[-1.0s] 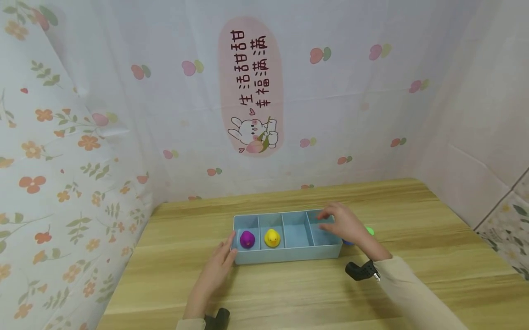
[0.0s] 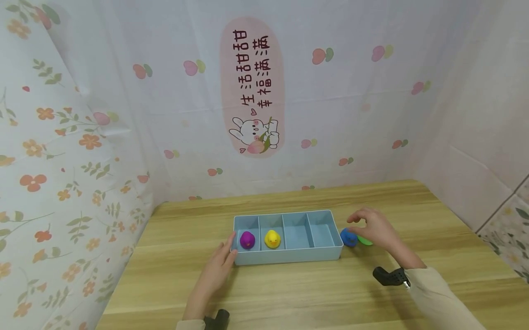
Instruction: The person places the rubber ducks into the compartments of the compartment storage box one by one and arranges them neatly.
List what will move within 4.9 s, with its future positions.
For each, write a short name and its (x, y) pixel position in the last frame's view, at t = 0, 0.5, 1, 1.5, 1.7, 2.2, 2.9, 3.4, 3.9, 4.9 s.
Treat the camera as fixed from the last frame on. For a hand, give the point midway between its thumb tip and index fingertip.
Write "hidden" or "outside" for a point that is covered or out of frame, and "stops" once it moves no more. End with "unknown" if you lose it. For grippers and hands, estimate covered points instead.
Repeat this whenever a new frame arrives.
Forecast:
green rubber duck: (365, 239) (365, 239) (366, 236) (366, 237) (366, 236) (367, 234) (363, 225) (358, 221) (354, 219) (335, 221)
right hand: (352, 227) (364, 231) (368, 237) (368, 239) (368, 238) (369, 235) (366, 225) (362, 222) (356, 220) (338, 222)

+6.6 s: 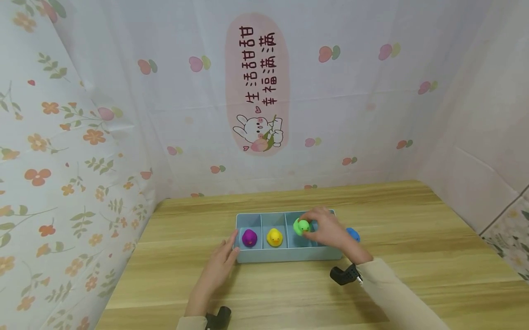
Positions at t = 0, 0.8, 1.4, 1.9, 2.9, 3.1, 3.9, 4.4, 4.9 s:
green rubber duck: (302, 226) (299, 234) stops
right hand: (304, 230) (302, 236) (302, 237) (302, 237) (313, 223) (318, 222) (346, 222) (354, 226) (355, 234)

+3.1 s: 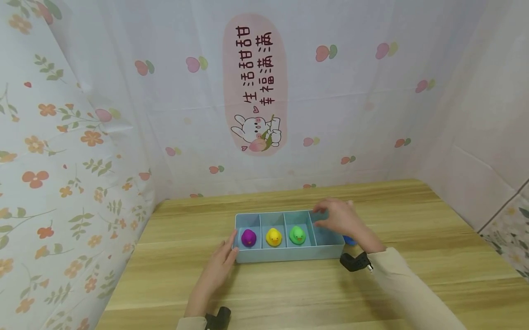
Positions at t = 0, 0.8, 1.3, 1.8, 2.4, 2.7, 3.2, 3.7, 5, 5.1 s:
blue rubber duck: (350, 240) (350, 240) (350, 240) (350, 236) (352, 235) (351, 235) (350, 233) (351, 227) (344, 219) (343, 219)
right hand: (317, 221) (345, 221) (352, 225) (354, 233) (352, 237) (352, 236) (352, 233) (354, 228) (348, 221) (346, 221)

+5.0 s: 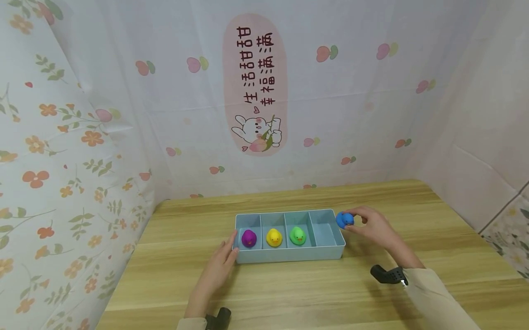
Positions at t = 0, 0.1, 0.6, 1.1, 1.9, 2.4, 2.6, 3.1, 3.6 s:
blue rubber duck: (345, 220) (344, 220) (336, 220) (329, 220) (323, 226) (323, 230) stops
right hand: (348, 222) (347, 221) (339, 221) (332, 222) (326, 229) (325, 231) (325, 233) (324, 235) (325, 237)

